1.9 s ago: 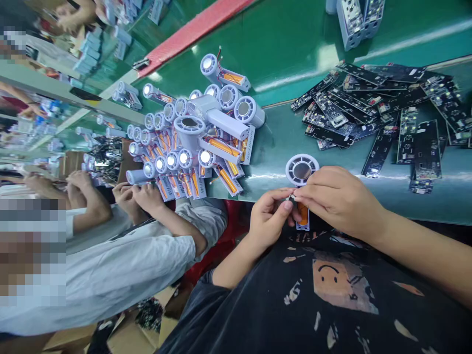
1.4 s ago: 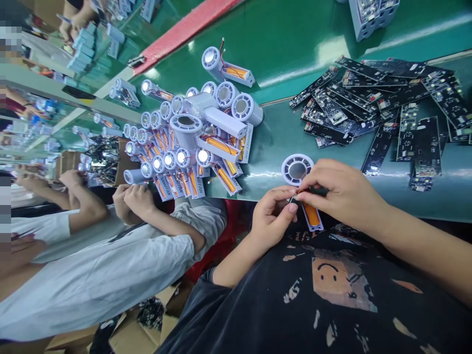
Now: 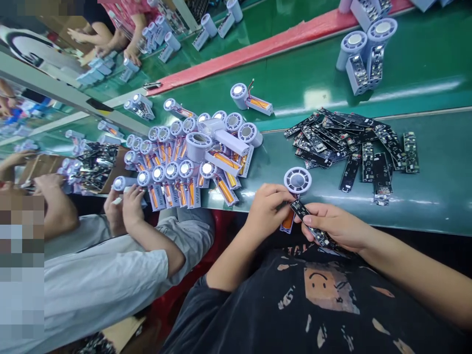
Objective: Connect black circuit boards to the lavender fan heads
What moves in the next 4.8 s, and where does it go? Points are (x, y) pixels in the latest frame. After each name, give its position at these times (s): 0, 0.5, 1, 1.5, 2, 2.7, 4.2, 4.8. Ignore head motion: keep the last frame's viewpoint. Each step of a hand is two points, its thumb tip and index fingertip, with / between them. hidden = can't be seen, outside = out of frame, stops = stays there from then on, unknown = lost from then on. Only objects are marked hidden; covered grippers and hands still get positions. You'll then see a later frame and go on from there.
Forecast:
black circuit board: (310, 223) (313, 219) (314, 216) (317, 209) (306, 206) (303, 203) stops
left hand: (290, 199)/(295, 201) (295, 209)/(302, 200) (289, 198)/(289, 195) (288, 193)/(295, 171) (287, 202)/(288, 203) (284, 203)/(288, 203) (287, 204)/(281, 176) (288, 204)/(282, 176)
right hand: (299, 218)/(299, 224) (297, 208)/(300, 220) (296, 208)/(304, 218) (297, 206)/(306, 214) (297, 208)/(309, 218) (294, 207)/(309, 214) (308, 209)/(305, 204) (308, 209)/(306, 204)

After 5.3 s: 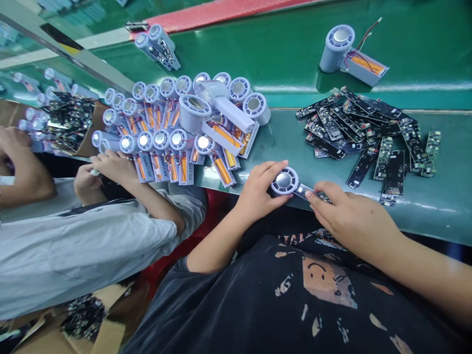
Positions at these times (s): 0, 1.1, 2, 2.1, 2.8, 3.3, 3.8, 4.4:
lavender fan head with orange battery: (295, 188) (296, 187) (305, 195) (321, 186) outside stops
black circuit board: (313, 196) (311, 192) (321, 199) (348, 196) outside stops
lavender fan head with orange battery: (350, 56) (350, 56) (350, 56) (350, 56) (411, 66) (314, 176) (307, 176) (306, 173)
black circuit board: hidden hidden hidden hidden (384, 182) (392, 184) (343, 193) (320, 218)
left hand: (290, 193)/(290, 163) (296, 195)/(288, 165) (299, 207)/(277, 163) (289, 207)/(262, 164) (410, 71)/(425, 39) (296, 184)/(311, 175) (295, 180)/(303, 181) (309, 217)/(317, 208)
right hand: (321, 204)/(310, 196) (318, 205)/(306, 193) (320, 206)/(322, 192) (342, 198)/(343, 186) (374, 189)/(379, 174) (420, 183)/(411, 173) (365, 208)/(369, 206) (318, 220)/(324, 217)

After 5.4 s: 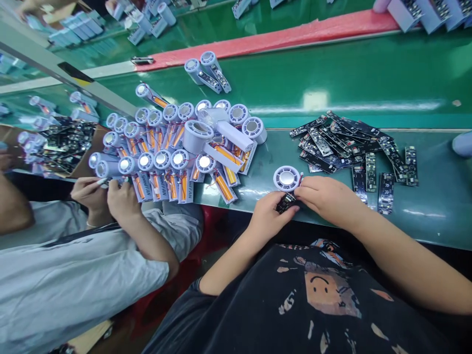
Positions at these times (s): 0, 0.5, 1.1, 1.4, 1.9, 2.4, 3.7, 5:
lavender fan head with orange battery: (296, 182) (296, 185) (295, 185) (296, 185) (296, 185) (294, 187) (292, 189) (297, 193)
black circuit board: (286, 203) (277, 202) (273, 203) (274, 203) (275, 207) (271, 206) (284, 200) (279, 204)
left hand: (294, 205)/(292, 201) (293, 203)/(287, 206) (291, 202)/(284, 209) (292, 205)/(285, 206) (288, 208)/(286, 203) (277, 209)/(265, 203) (289, 200)/(288, 199) (283, 204)/(285, 199)
right hand: (299, 194)/(298, 198) (292, 203)/(288, 202) (290, 202)/(285, 201) (290, 200)/(289, 202) (293, 199)/(291, 206) (290, 200)/(289, 205) (290, 198)/(293, 205) (299, 201)/(284, 192)

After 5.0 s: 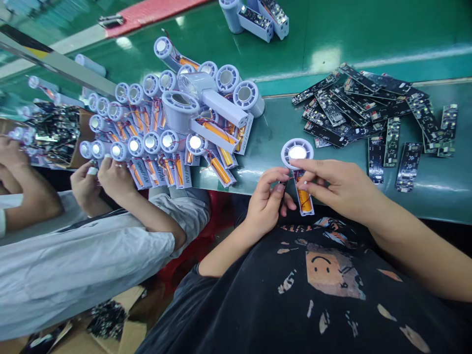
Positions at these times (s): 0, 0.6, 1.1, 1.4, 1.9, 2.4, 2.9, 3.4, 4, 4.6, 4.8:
black circuit board: (280, 186) (286, 182) (287, 180) (289, 181) (289, 181) (291, 180) (289, 180) (290, 179) stops
left hand: (284, 186)/(287, 180) (291, 188)/(281, 173) (290, 185)/(285, 175) (291, 184)/(286, 174) (291, 182)/(292, 183) (290, 181)/(295, 179) (293, 178)/(289, 173) (294, 178)/(291, 172) (295, 184)/(293, 189) (299, 184)/(291, 173) (299, 185)/(294, 175)
right hand: (303, 182)/(285, 172) (298, 181)/(295, 185) (298, 175)/(297, 182) (300, 174)/(297, 183) (296, 183)/(292, 184) (296, 179)/(295, 181) (301, 174)/(299, 183) (298, 176)/(296, 181) (298, 182)/(295, 184) (304, 174)/(304, 185) (302, 174)/(302, 184)

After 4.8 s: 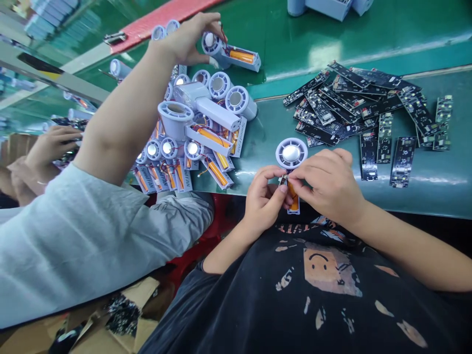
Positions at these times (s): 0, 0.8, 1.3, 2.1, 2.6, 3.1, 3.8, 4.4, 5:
left hand: (288, 185)/(285, 175) (279, 182)/(275, 170) (283, 185)/(288, 185) (290, 188)/(286, 188) (282, 182)/(283, 190) (283, 185)/(283, 180) (279, 176)/(280, 185) (278, 181)/(277, 172) (283, 182)/(283, 176)
right hand: (292, 174)/(294, 183) (299, 182)/(296, 171) (294, 180)/(290, 184) (290, 182)/(285, 182) (286, 186)/(283, 182) (288, 181)/(286, 182) (286, 179)/(284, 180) (289, 175)/(287, 177) (290, 175)/(293, 185)

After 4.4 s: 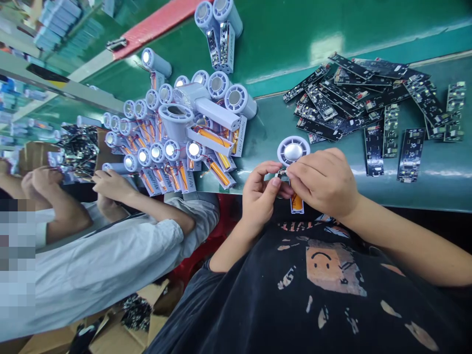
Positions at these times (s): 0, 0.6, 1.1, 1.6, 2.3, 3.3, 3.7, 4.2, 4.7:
black circuit board: (281, 174) (286, 175) (288, 176) (288, 177) (293, 183) (295, 180) stops
left hand: (280, 179)/(279, 171) (285, 180)/(285, 174) (288, 182)/(288, 176) (288, 183)/(289, 176) (294, 187)/(298, 182) (296, 183)/(297, 178) (297, 185)/(301, 182) (300, 185)/(303, 187) (297, 185)/(295, 178)
right hand: (291, 173)/(289, 175) (292, 173)/(296, 184) (293, 174)/(298, 186) (294, 177)/(295, 184) (296, 181)/(300, 185) (304, 178)/(301, 177) (304, 180)/(300, 182) (307, 184)/(303, 190) (307, 178)/(311, 193)

